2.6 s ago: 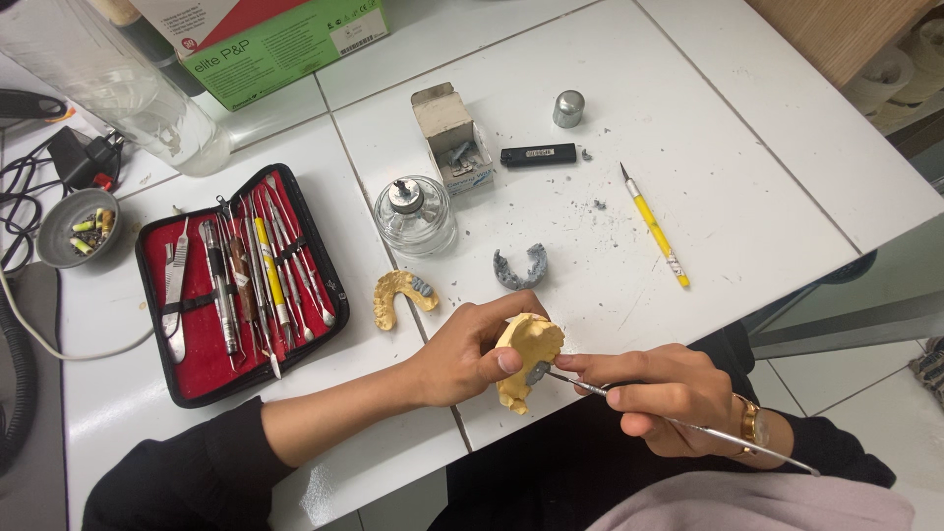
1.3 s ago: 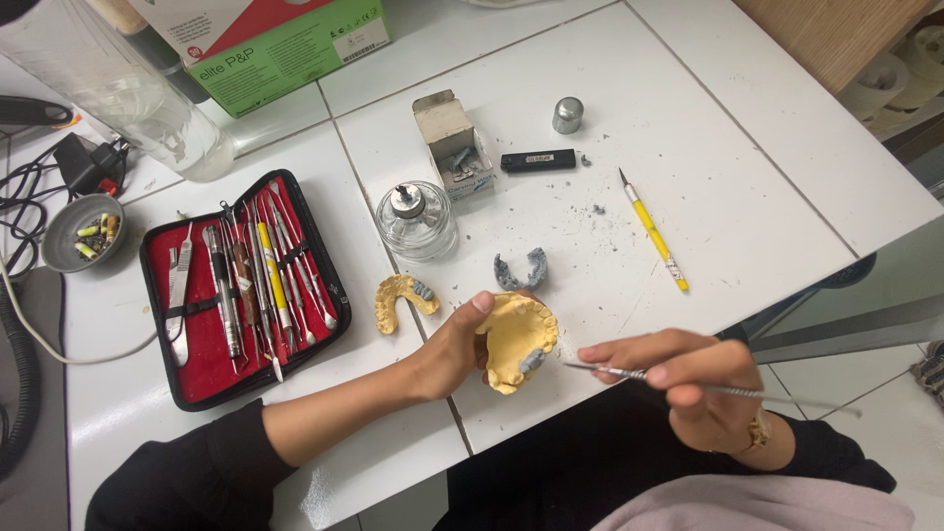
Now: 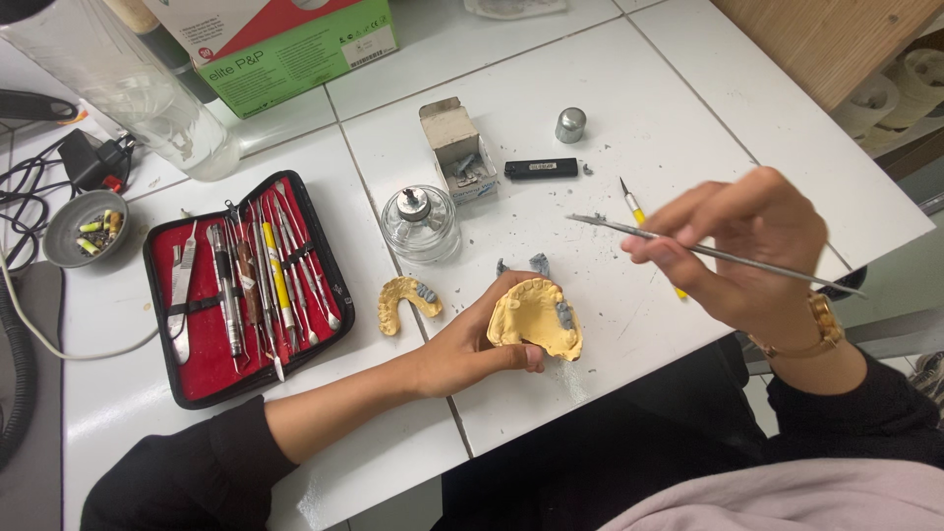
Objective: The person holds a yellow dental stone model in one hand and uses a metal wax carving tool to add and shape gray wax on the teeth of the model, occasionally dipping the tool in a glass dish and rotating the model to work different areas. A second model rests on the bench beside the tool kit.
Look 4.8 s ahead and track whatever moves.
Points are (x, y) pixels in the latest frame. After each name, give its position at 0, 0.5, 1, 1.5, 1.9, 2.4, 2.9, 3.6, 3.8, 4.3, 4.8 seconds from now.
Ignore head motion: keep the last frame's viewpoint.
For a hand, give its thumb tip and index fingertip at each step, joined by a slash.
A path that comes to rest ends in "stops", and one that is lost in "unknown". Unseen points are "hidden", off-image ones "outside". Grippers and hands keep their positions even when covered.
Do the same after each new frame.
yellow dental stone model with full palate: (535, 319) (534, 322) (533, 326) (532, 328) (532, 331) (528, 334) (528, 358) (518, 356) (517, 351) (525, 347) (527, 343)
metal wax carving tool: (715, 254) (586, 213) (469, 198) (487, 206) (485, 208) (484, 210) (617, 300) (606, 336) (607, 336) (660, 334) (652, 319)
left hand: (537, 357)/(553, 293) (536, 334)/(551, 289) (536, 332)/(544, 293) (534, 333)/(542, 296) (537, 333)/(542, 302) (509, 293)/(542, 299) (515, 321)/(552, 335) (503, 319)/(541, 326) (502, 317)/(539, 317) (510, 312)/(546, 316) (509, 307)/(549, 296)
right hand: (661, 238)/(689, 226) (541, 211)/(558, 191) (461, 207)/(460, 186) (480, 213)/(481, 198) (479, 216)/(479, 201) (479, 221)/(478, 206) (607, 303)/(622, 298) (600, 338)/(613, 341) (598, 337)/(612, 340) (648, 337)/(641, 315) (612, 324)/(600, 312)

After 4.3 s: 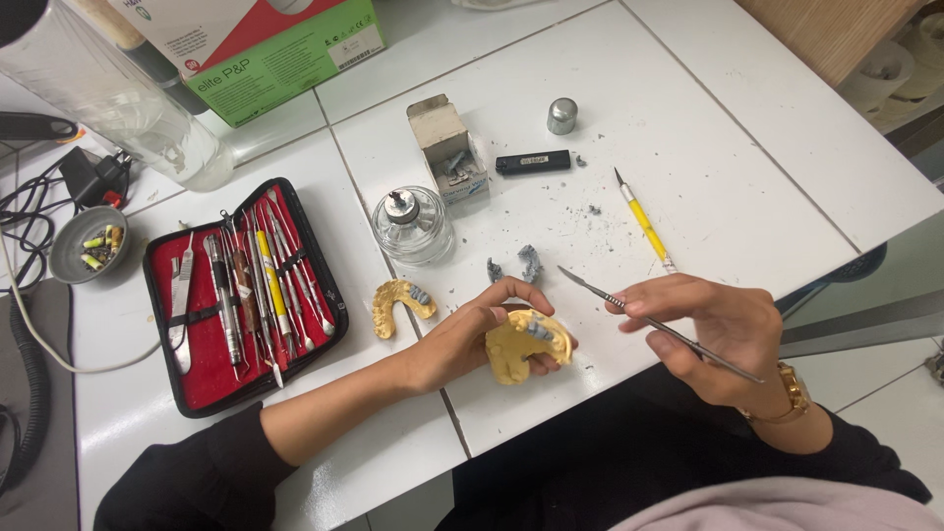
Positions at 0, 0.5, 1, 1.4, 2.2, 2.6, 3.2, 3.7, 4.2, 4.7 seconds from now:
left hand: (508, 309)/(546, 311) (506, 304)/(548, 291) stops
right hand: (649, 329)/(641, 307) (611, 317)/(599, 306) (618, 312)/(644, 300) (608, 322)/(637, 308) stops

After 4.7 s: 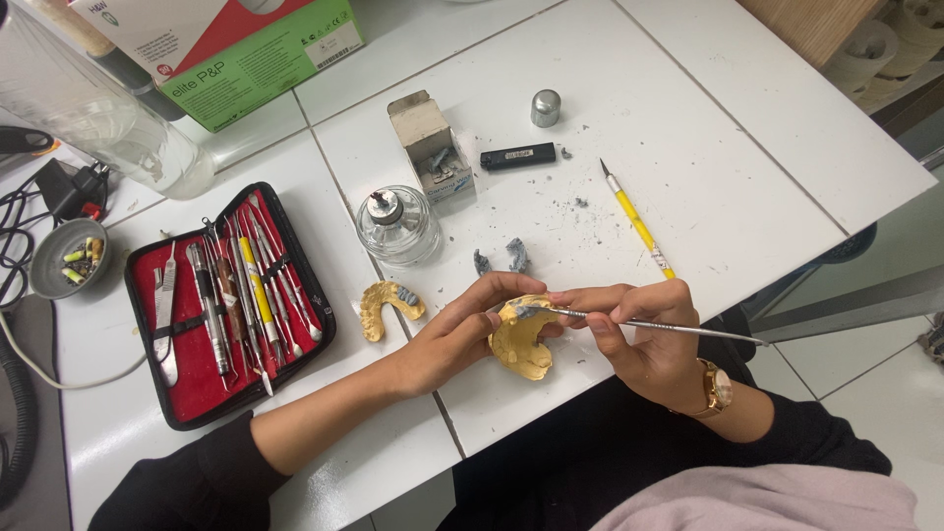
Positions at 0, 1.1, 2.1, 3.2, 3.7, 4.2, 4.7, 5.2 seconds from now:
metal wax carving tool: (655, 326) (656, 325) (655, 321) (654, 320) (654, 320) (652, 312) (632, 305) (784, 212)
right hand: (595, 317)/(621, 300) (597, 317)/(624, 300) (598, 314)/(623, 296) (598, 316)/(621, 296) (597, 316)/(621, 296) (606, 307)/(632, 291) (598, 296)/(586, 287) (767, 181)/(757, 184)

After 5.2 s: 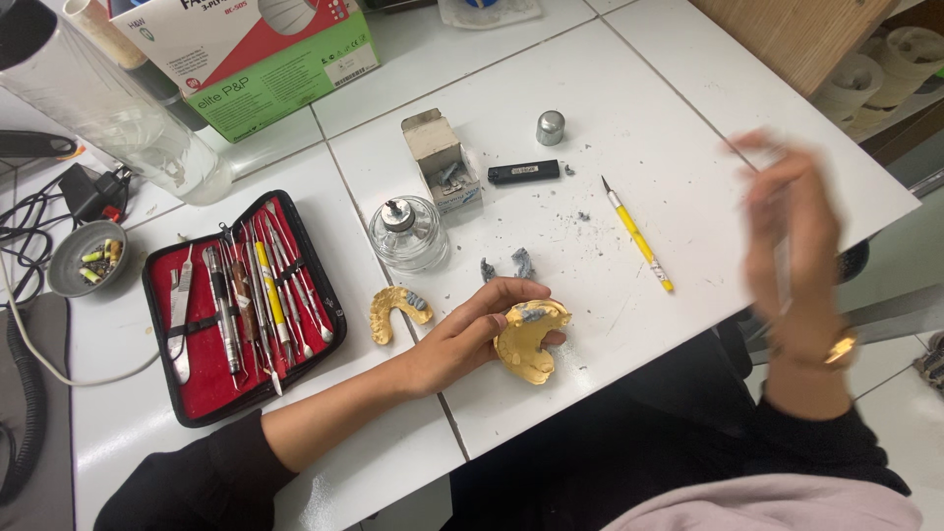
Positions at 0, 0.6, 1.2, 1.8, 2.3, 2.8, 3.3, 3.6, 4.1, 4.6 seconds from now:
yellow dental stone model with full palate: (529, 341) (528, 339) (523, 337) (529, 333) (520, 338) (518, 341) (533, 359) (517, 377) (505, 358) (506, 367)
metal wax carving tool: (777, 229) (852, 156) (846, 158) (867, 143) (844, 169) (844, 171) (867, 200) (866, 203) (856, 188) (880, 186)
left hand: (503, 321)/(546, 295) (502, 323)/(545, 293) (493, 320)/(536, 289) (501, 317)/(540, 285) (493, 324)/(531, 290) (491, 325)/(525, 291) (508, 341)/(545, 314) (489, 357)/(515, 321) (477, 343)/(503, 300) (477, 349)/(507, 319)
right hand: (761, 199)/(751, 202) (831, 121)/(854, 146) (829, 123)/(848, 146) (846, 117)/(857, 134) (822, 131)/(846, 155) (829, 142)/(849, 167) (845, 179)/(864, 204) (839, 182)/(859, 212) (831, 164)/(849, 194) (856, 164)/(872, 187)

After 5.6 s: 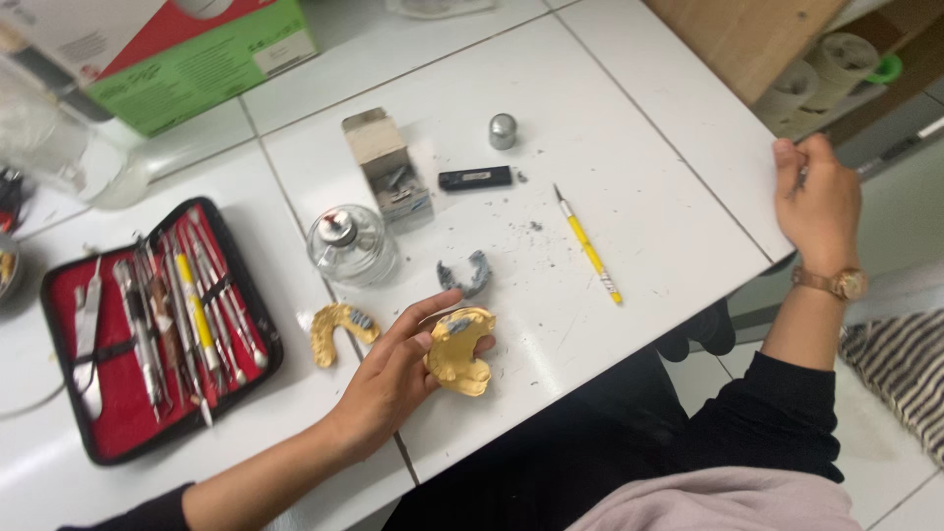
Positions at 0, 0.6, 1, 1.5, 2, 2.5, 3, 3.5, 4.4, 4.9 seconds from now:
metal wax carving tool: (801, 177) (806, 162) (805, 161) (800, 167) (795, 173) (791, 178) hidden hidden (808, 196) (796, 201)
left hand: (429, 332)/(458, 299) (435, 317)/(472, 277) (435, 321)/(470, 278) (447, 324)/(484, 287) (440, 327)/(477, 289) (442, 329)/(477, 302) (439, 334)/(477, 311) (440, 343)/(476, 312) (435, 327)/(469, 304) (423, 334)/(455, 313)
right hand: (774, 140)/(788, 170) (784, 133)/(797, 155) (777, 129)/(781, 143) (783, 135)/(781, 149) (775, 139)/(766, 147) (762, 126)/(765, 160) (761, 160)/(758, 159) (762, 157)/(763, 159) (785, 166)/(796, 194) (760, 182)/(789, 212)

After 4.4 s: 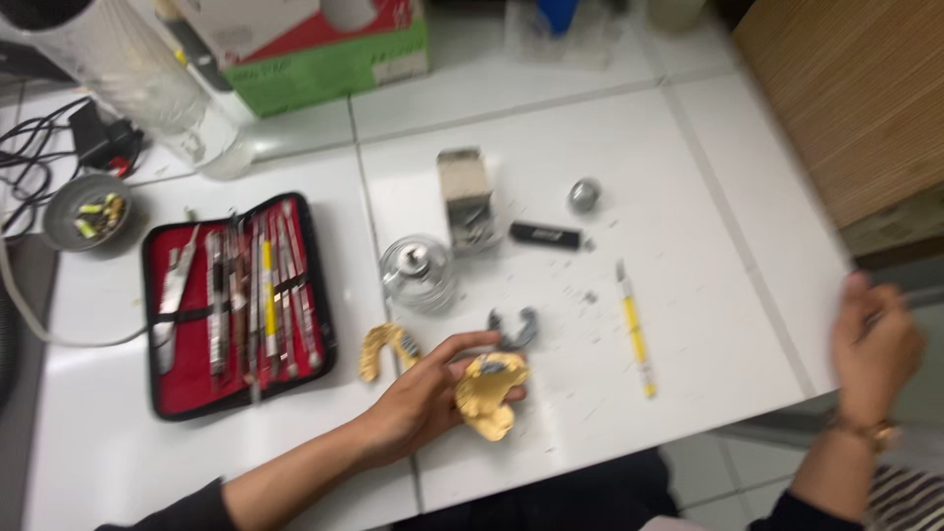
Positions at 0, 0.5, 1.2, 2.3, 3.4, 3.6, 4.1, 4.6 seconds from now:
yellow dental stone model with full palate: (490, 394) (475, 393) (499, 386) (521, 363) (523, 356) (527, 351) (526, 352) (538, 351)
metal wax carving tool: (870, 319) (861, 322) hidden (656, 273) (620, 280) (624, 273) (621, 272) (596, 340)
yellow-handled craft knife: (636, 329) (636, 329) (636, 329) (620, 296) (622, 259) (624, 256) (619, 261) (634, 270)
left hand: (468, 355)/(503, 338) (455, 359)/(488, 343) (472, 356)/(504, 343) (490, 330)/(520, 321) (498, 328)/(531, 314) (496, 329)/(530, 311) (496, 321)/(531, 310) (506, 324)/(547, 305)
right hand: (855, 282)/(858, 312) (823, 290)/(846, 328) (823, 313)/(857, 340) (610, 303)/(639, 277) (589, 285)/(605, 269) (596, 279)/(614, 261) (595, 273)/(608, 258) (624, 270)/(621, 283)

